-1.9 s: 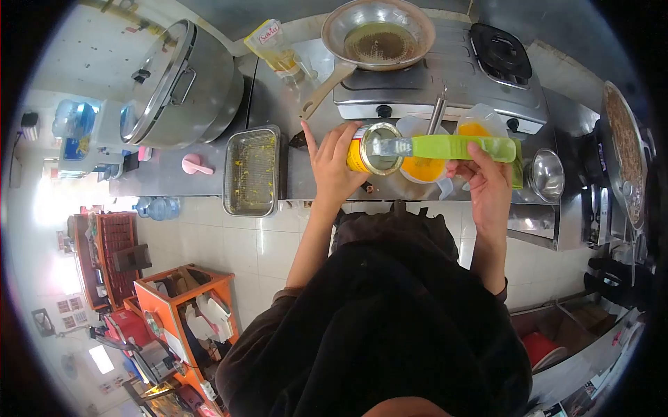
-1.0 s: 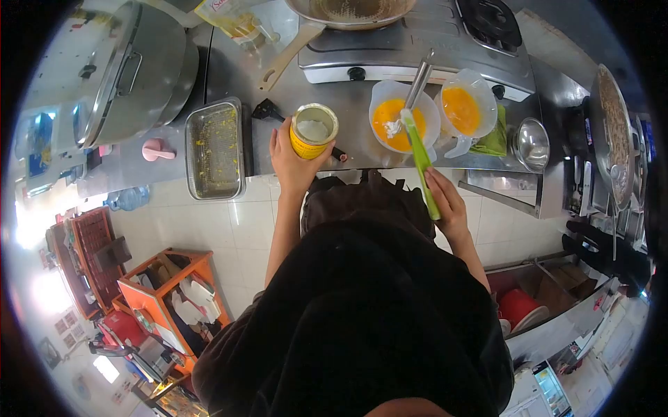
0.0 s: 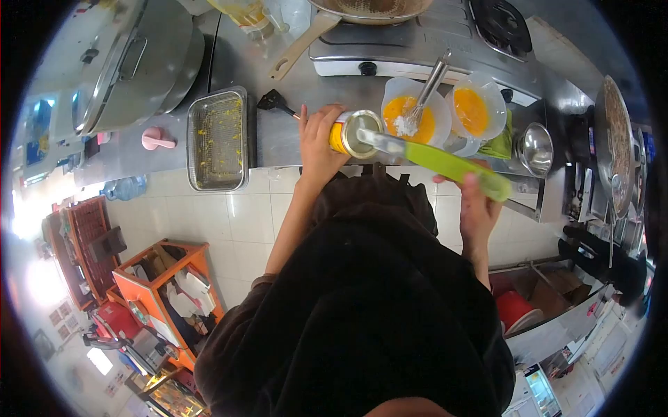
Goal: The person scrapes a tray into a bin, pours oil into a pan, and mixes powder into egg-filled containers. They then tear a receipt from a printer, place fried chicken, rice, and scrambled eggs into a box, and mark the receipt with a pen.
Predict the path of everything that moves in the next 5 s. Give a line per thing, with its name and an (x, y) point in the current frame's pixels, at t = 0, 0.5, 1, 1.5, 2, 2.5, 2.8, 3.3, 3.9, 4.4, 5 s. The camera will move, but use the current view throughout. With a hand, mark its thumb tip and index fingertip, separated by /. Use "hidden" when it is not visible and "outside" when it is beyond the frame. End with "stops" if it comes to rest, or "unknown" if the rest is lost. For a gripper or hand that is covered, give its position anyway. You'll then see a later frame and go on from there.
yellow powder can: (355, 136) (350, 142) (360, 139) (369, 140) (336, 128) (297, 132) (198, 78) (219, 67) (322, 114) stops
green-handled knife: (430, 160) (402, 150) (419, 152) (422, 152) (427, 163) (469, 154) (452, 142) (420, 145) (149, 181) (108, 178) (98, 160)
left hand: (359, 143)/(345, 110) (349, 144)/(337, 118) (362, 145)/(348, 114) (367, 146)/(357, 116) (346, 143)/(322, 113) (332, 135)/(299, 117) (210, 67)/(189, 72) (229, 62)/(208, 63) (210, 304)/(214, 278) (146, 208)/(146, 200) (106, 141)/(101, 130)
right hand: (481, 173)/(473, 156) (434, 152)/(421, 146) (456, 158)/(446, 152) (456, 158)/(446, 153) (436, 191)/(437, 174) (485, 179)/(477, 164) (486, 166)/(475, 157) (455, 165)/(439, 157) (158, 188)/(160, 184) (114, 180)/(112, 182) (98, 172)/(98, 168)

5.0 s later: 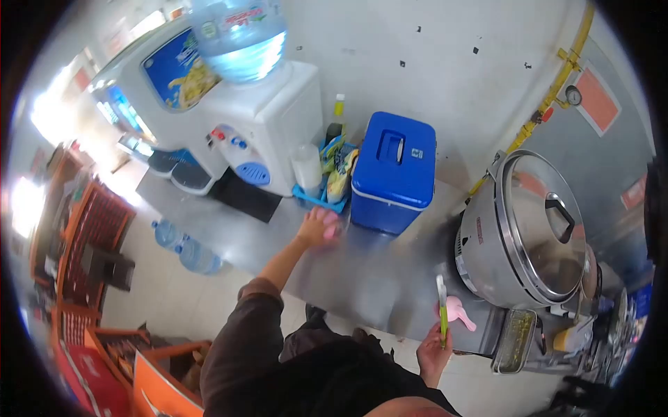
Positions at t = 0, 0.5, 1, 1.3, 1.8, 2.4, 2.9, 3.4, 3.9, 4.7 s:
green-handled knife: (443, 312) (381, 294) (371, 298) (371, 303) (379, 313) (375, 314) (349, 324) outside outside (561, 398)
small clear square container of white powder: (327, 229) (323, 251) (301, 283) (299, 286) (305, 277) (307, 274) (321, 283) (444, 409) outside (569, 388)
pink square lid: (327, 224) (325, 245) (302, 281) (301, 285) (302, 280) (299, 243) stops
left hand: (335, 241)/(339, 218) (332, 262)/(340, 246) (308, 277)/(320, 271) (307, 281)/(317, 284) (300, 279)/(311, 278) (293, 258)/(308, 241) (316, 297)/(331, 267) (423, 415)/(461, 397) outside (560, 397)/(577, 378)
right hand: (449, 332)/(443, 325) (385, 315)/(379, 306) (375, 317)/(371, 309) (373, 323)/(369, 314) (378, 335)/(375, 324) (375, 334)/(371, 325) (372, 344)/(369, 338) outside outside (564, 406)/(562, 404)

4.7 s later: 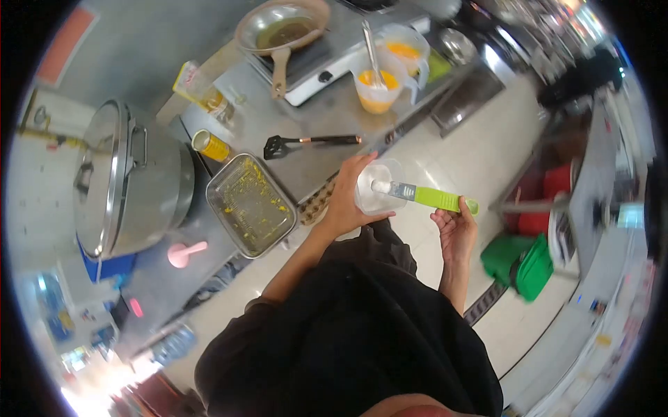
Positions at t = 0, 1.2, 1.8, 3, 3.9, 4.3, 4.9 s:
green-handled knife: (425, 195) (423, 101) (415, 87) (426, 97) (428, 70) (430, 88) (249, 224)
small clear square container of white powder: (380, 187) (381, 107) (386, 90) (376, 107) (368, 127) (356, 137) (226, 283)
left hand: (391, 213)/(374, 156) (397, 121)/(364, 88) (408, 104)/(362, 69) (395, 114)/(351, 93) (392, 133)/(343, 115) (381, 141)/(328, 131) (233, 271)/(212, 300)
right hand: (464, 198)/(451, 198) (436, 102)/(432, 98) (442, 71)/(431, 77) (444, 91)/(434, 92) (441, 76)/(434, 72) (438, 96)/(433, 87) (265, 211)/(259, 216)

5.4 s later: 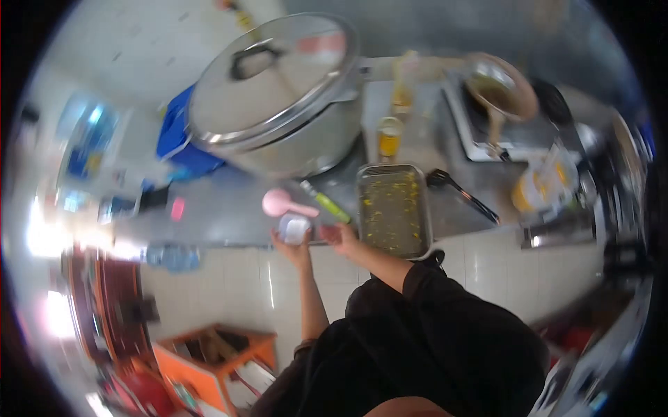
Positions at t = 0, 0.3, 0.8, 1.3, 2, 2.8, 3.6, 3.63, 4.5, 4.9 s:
clear plastic jug of eggs: (538, 188) (538, 188) (538, 188) (532, 182) (522, 194) (520, 193) (518, 191) stops
metal whisk: (550, 172) (550, 172) (550, 172) (550, 172) (543, 177) (550, 181) (550, 183) (544, 186) (544, 190) (541, 182)
left hand: (310, 230)/(273, 229) (297, 224)/(259, 227) (429, 287)/(463, 276) (541, 214)/(533, 204) (536, 219)/(528, 217) (529, 219)/(517, 214) (524, 216)/(511, 213) (524, 217)/(510, 213) (522, 217)/(512, 209) (523, 212)/(512, 207)
right hand: (337, 220)/(324, 225) (406, 251)/(388, 259) (565, 195)/(565, 195) (565, 185)/(563, 185) (546, 149)/(552, 161) (564, 150)/(567, 158) (573, 161)/(572, 173) (569, 163)/(568, 175) (562, 165)/(560, 175) (568, 156)/(567, 166)

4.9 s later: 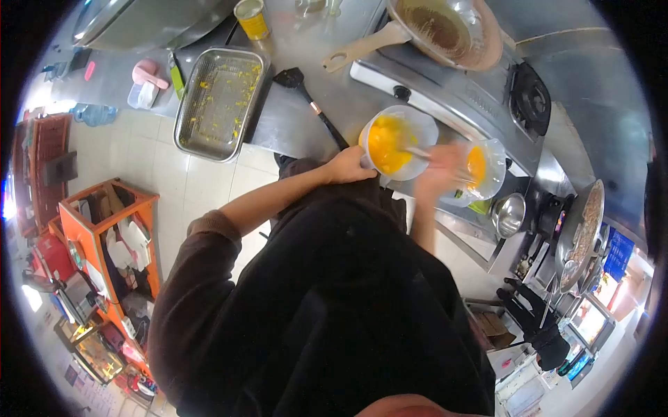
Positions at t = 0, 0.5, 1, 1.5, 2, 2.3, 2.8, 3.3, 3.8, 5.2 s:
clear plastic jug of eggs: (398, 143) (399, 143) (398, 143) (396, 141) (397, 139) (396, 137) (396, 136) (396, 133) (395, 132) (387, 135)
metal whisk: (420, 153) (430, 147) (441, 138) (429, 130) (426, 131) (426, 133) (438, 135) (450, 138) (443, 151) (411, 154)
right hand: (484, 153)/(472, 163) (471, 139)/(462, 141) (477, 126)/(464, 133) (477, 108)/(470, 121) (480, 112)/(467, 130) (492, 125)/(473, 143) (496, 129)/(473, 142) (484, 122)/(472, 137) (490, 138)/(480, 153) (459, 168)/(448, 162)

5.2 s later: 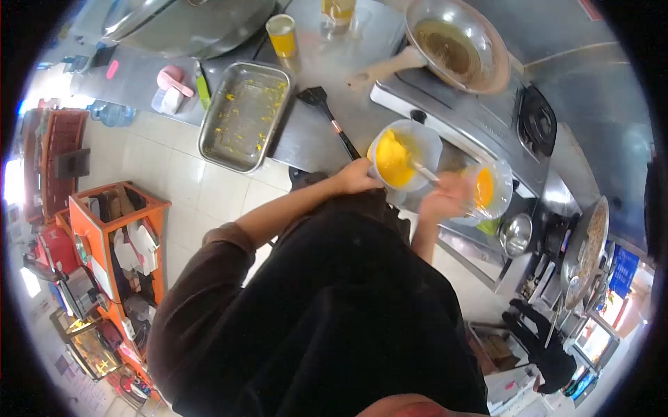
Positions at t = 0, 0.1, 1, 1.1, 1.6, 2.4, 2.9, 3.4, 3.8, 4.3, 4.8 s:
metal whisk: (427, 173) (425, 180) (453, 169) (419, 174) (431, 178) (418, 173) (418, 176) (424, 174) (439, 182) (433, 184) (482, 208)
left hand: (383, 186)/(385, 167) (385, 190)/(391, 173) (385, 182)/(378, 172) (387, 178)/(378, 165) (382, 179)/(374, 173) (380, 177)/(379, 162) (378, 183)/(380, 169) (375, 181)/(375, 168) (370, 182)/(370, 170) stops
right hand: (470, 186)/(460, 181) (474, 178)/(465, 175) (491, 182)/(480, 179) (458, 165)/(456, 165) (455, 162)/(450, 166) (456, 168)/(445, 180) (475, 183)/(463, 189) (478, 187)/(470, 184) (490, 180)/(483, 182) (482, 177)/(481, 178) (572, 242)/(548, 272)

